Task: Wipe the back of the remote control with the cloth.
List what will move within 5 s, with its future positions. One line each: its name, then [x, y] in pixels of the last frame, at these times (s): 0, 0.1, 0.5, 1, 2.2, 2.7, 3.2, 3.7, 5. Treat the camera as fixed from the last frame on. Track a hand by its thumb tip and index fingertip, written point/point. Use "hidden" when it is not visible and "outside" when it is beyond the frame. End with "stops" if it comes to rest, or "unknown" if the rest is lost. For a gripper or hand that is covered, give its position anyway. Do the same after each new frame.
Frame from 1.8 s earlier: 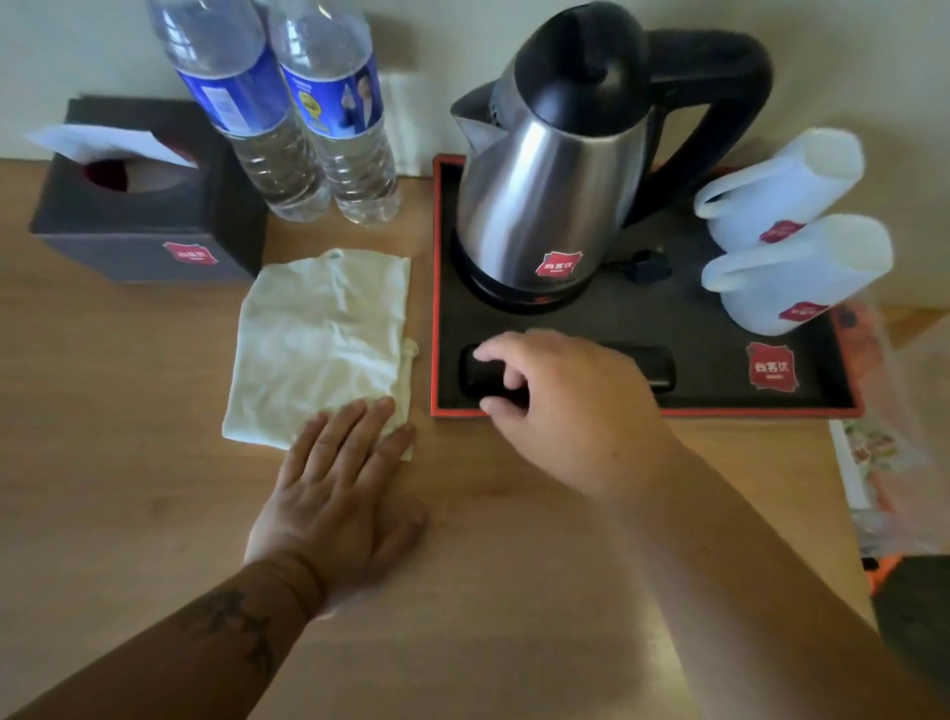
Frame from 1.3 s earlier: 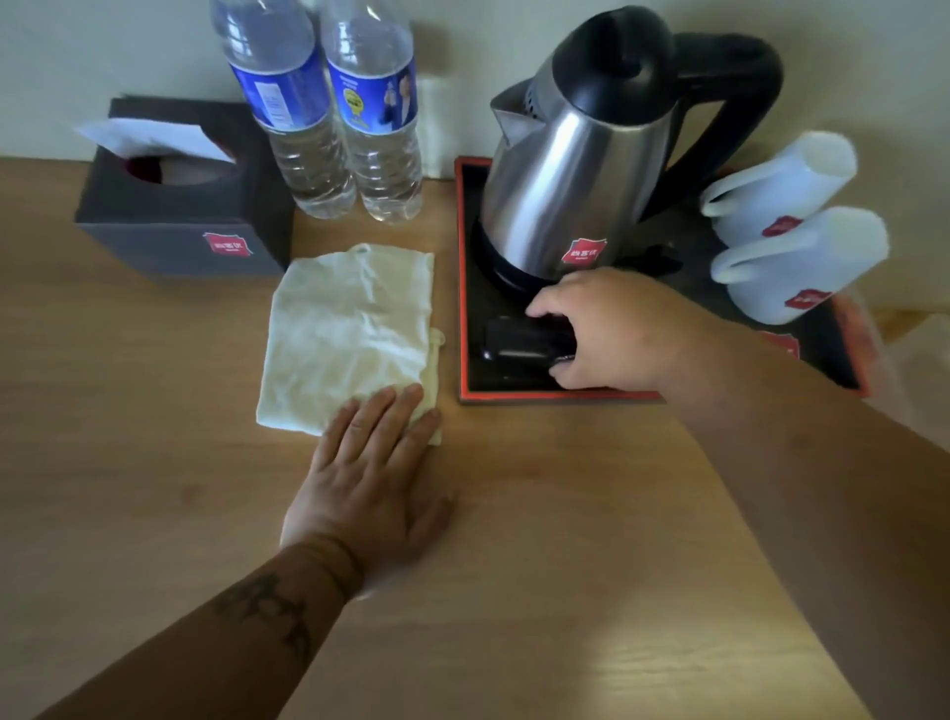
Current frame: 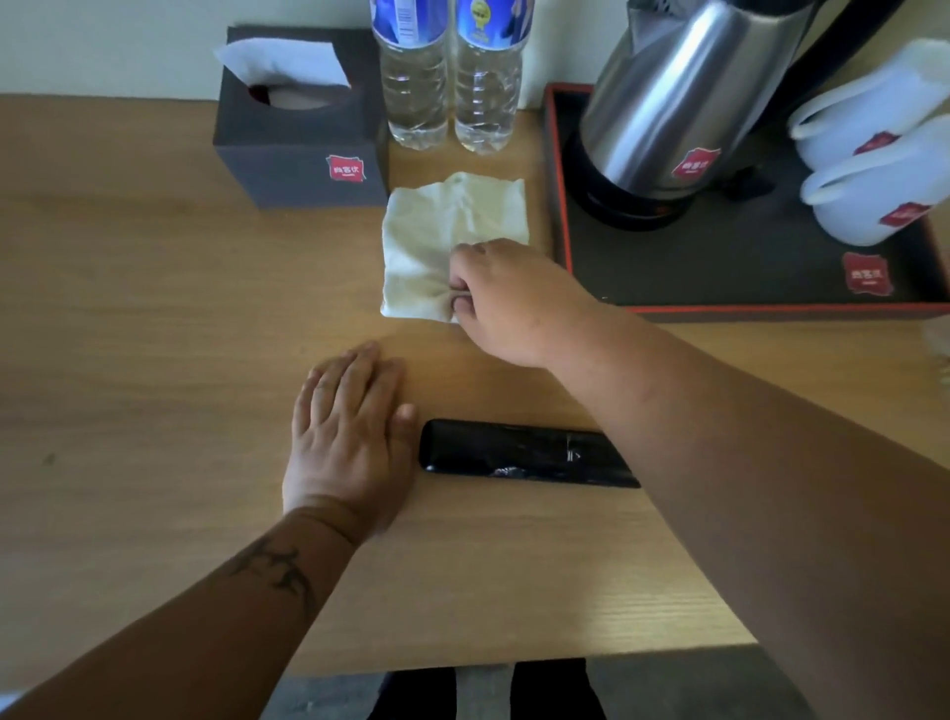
black remote control: [531, 453] [531, 453] [530, 449] [527, 445] [536, 447] [533, 448] [527, 450] [527, 451] [561, 463]
pale yellow cloth: [450, 242] [453, 250] [680, 373] [620, 415] [467, 450] [503, 466] [560, 427] [609, 422] [580, 443]
left hand: [405, 402]/[392, 368] [430, 417]/[400, 372] [457, 483]/[447, 422] [460, 479]/[443, 416] [458, 480]/[448, 410] [460, 480]/[449, 414] [459, 477]/[451, 414] [460, 478]/[453, 416] [548, 482]/[541, 418]
right hand: [463, 294]/[468, 294] [471, 268]/[479, 264] [709, 328]/[718, 262] [603, 444]/[610, 396] [479, 493]/[457, 459] [514, 507]/[493, 469] [558, 458]/[554, 425] [612, 442]/[604, 417] [594, 458]/[577, 435]

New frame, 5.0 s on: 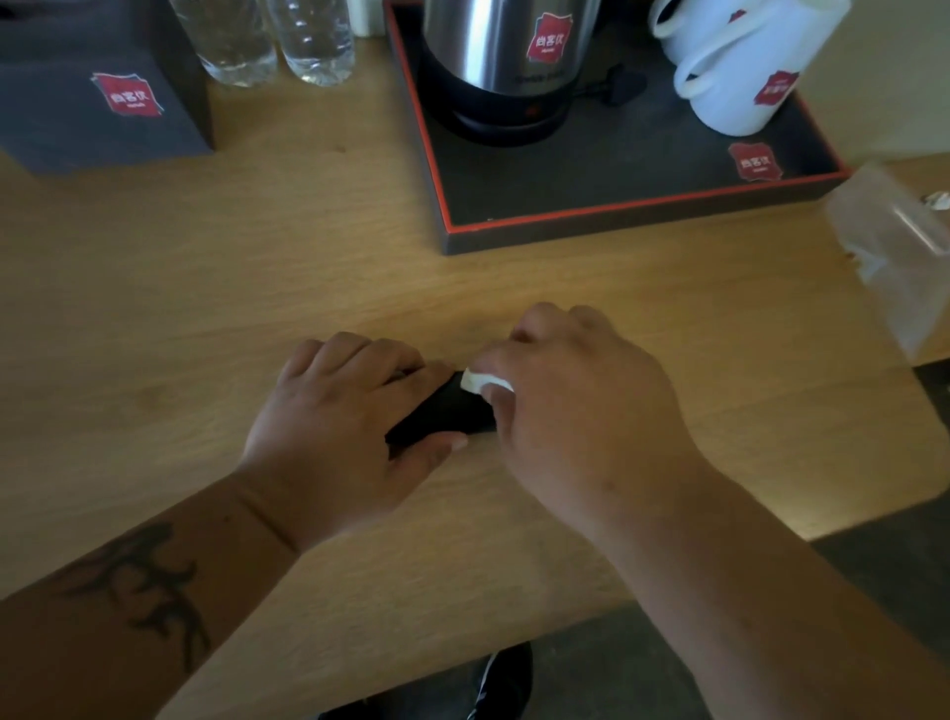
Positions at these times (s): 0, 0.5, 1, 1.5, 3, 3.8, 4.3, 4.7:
black remote control: [468, 410] [475, 402] [484, 400] [486, 402] [421, 392] [451, 415] [444, 412] [466, 406]
pale yellow cloth: [487, 383] [518, 430] [626, 468] [572, 383] [324, 386] [395, 455] [330, 433] [371, 383]
left hand: [452, 434]/[436, 364] [453, 435]/[437, 365] [452, 436]/[438, 364] [454, 434]/[435, 365] [311, 457]/[315, 391] [437, 513]/[412, 413] [314, 445]/[320, 372] [400, 421]/[358, 335]
right hand: [498, 391]/[476, 369] [517, 429]/[484, 403] [560, 389]/[537, 375] [569, 386]/[564, 360] [314, 397]/[314, 380] [449, 455]/[484, 382] [448, 467]/[481, 388] [453, 428]/[449, 397]

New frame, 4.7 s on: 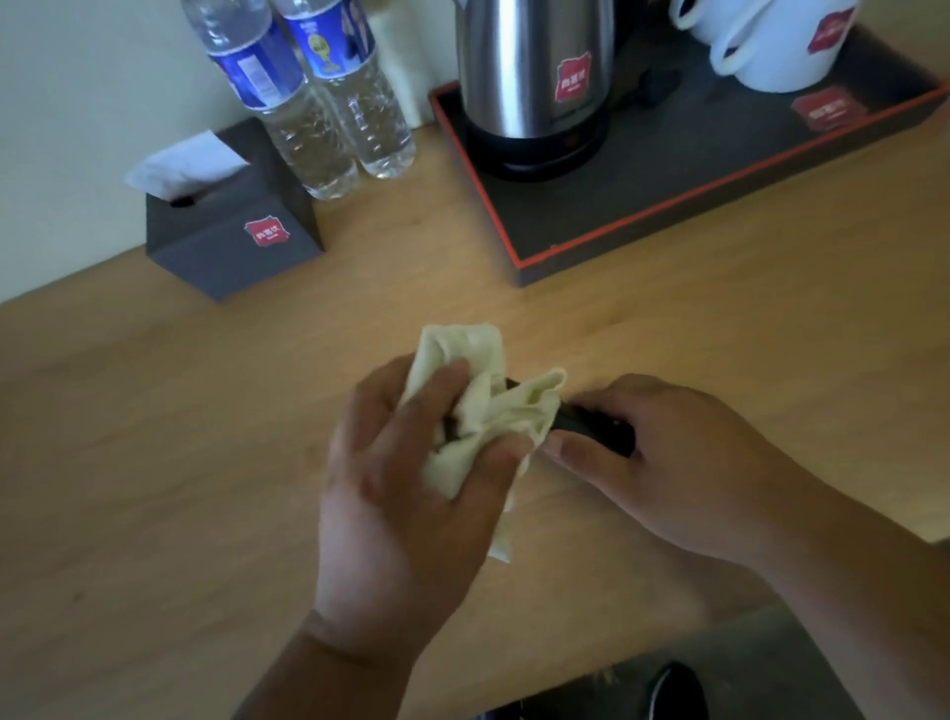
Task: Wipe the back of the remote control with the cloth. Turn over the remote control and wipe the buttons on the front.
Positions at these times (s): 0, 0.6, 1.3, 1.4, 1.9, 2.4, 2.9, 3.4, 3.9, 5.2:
black remote control: [561, 416] [525, 437] [520, 461] [521, 457] [527, 454] [513, 419] [551, 358] [473, 395] [440, 359] [438, 452]
pale yellow cloth: [475, 408] [393, 395] [398, 404] [356, 422] [405, 414] [379, 398] [468, 501] [479, 537] [446, 536] [616, 363]
left hand: [505, 437]/[458, 370] [391, 372]/[365, 368] [396, 404]/[378, 398] [357, 409]/[342, 407] [399, 397]/[380, 398] [360, 355]/[402, 370] [470, 503]/[471, 463] [472, 441]/[465, 355] [432, 404]/[422, 324] [434, 408]/[457, 394]
right hand: [552, 435]/[545, 412] [548, 481]/[550, 419] [550, 488]/[566, 420] [554, 484]/[571, 420] [552, 482]/[573, 411] [563, 464]/[555, 389] [582, 406]/[584, 348] [477, 444]/[471, 342] [415, 656]/[433, 481] [600, 388]/[607, 342]

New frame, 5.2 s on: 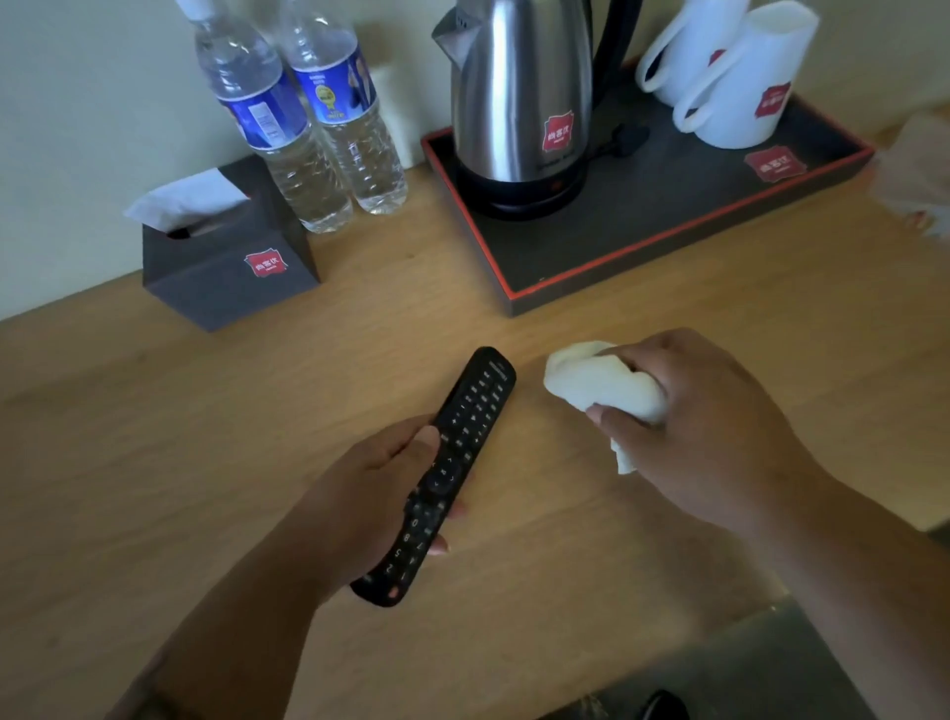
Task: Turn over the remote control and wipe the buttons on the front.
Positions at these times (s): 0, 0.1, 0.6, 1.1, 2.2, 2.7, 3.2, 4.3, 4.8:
black remote control: [441, 475] [440, 476] [461, 467] [466, 469] [481, 467] [484, 470] [483, 472] [490, 470] [503, 465]
pale yellow cloth: [606, 387] [607, 394] [604, 401] [561, 407] [569, 462] [584, 474] [568, 469] [552, 436] [491, 483]
left hand: [438, 432]/[457, 418] [460, 440]/[464, 425] [488, 490]/[474, 387] [492, 484]/[475, 398] [503, 489]/[487, 404] [503, 494]/[488, 406] [505, 495]/[489, 407] [439, 541]/[412, 471] [444, 541]/[415, 475]
right hand: [594, 410]/[598, 368] [604, 426]/[606, 384] [607, 430]/[603, 380] [554, 428]/[548, 382] [561, 491]/[550, 456] [578, 493]/[557, 454] [560, 485]/[535, 450] [534, 444]/[521, 405] [476, 496]/[451, 457]

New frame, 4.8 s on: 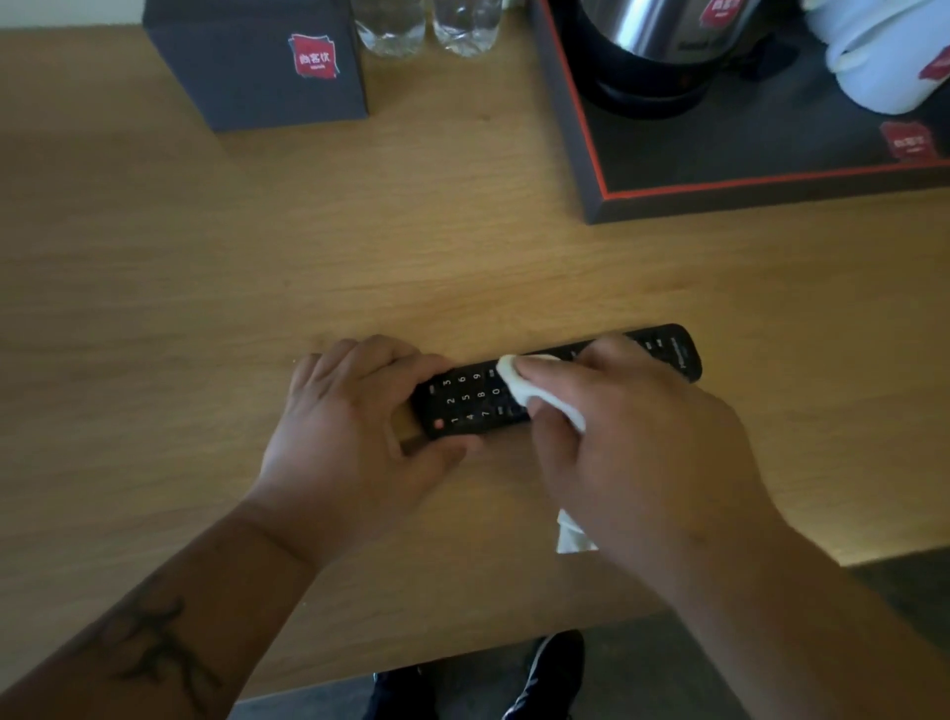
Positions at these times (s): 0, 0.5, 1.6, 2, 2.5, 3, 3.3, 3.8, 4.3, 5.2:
black remote control: [557, 380] [552, 376] [544, 366] [536, 354] [529, 344] [499, 365] [503, 364] [470, 373] stops
pale yellow cloth: [542, 395] [538, 445] [496, 396] [482, 395] [525, 404] [604, 402] [697, 403] [574, 362] [555, 333] [547, 355]
left hand: [474, 444]/[447, 367] [477, 443]/[443, 368] [472, 437]/[437, 364] [469, 430]/[431, 365] [480, 431]/[427, 364] [493, 489]/[481, 423] [526, 425]/[543, 328] [488, 404]/[429, 332] [486, 404]/[435, 338] [487, 409]/[438, 341]
right hand: [534, 403]/[508, 354] [531, 460]/[503, 420] [493, 416]/[464, 375] [459, 412]/[450, 381] [489, 407]/[467, 378] [539, 319]/[519, 291] [649, 294]/[631, 278] [539, 369]/[515, 359] [528, 336]/[507, 340] [514, 357]/[498, 356]

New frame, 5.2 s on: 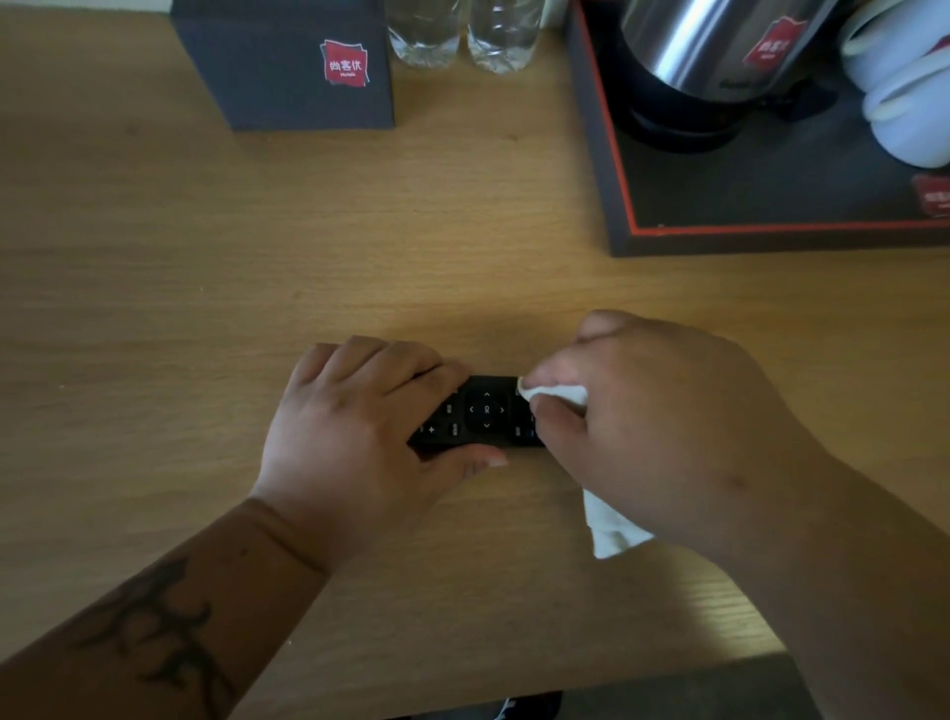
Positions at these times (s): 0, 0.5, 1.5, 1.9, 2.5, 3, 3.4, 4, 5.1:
pale yellow cloth: [567, 398] [646, 365] [638, 404] [615, 394] [675, 409] [693, 397] [698, 399] [615, 416] [618, 427]
right hand: [532, 398]/[514, 393] [596, 359]/[565, 368] [575, 369]/[546, 377] [570, 381]/[539, 389] [609, 380]/[588, 397] [636, 372]/[609, 384] [636, 382]/[606, 387] [568, 393]/[537, 403] [566, 413]/[538, 418]

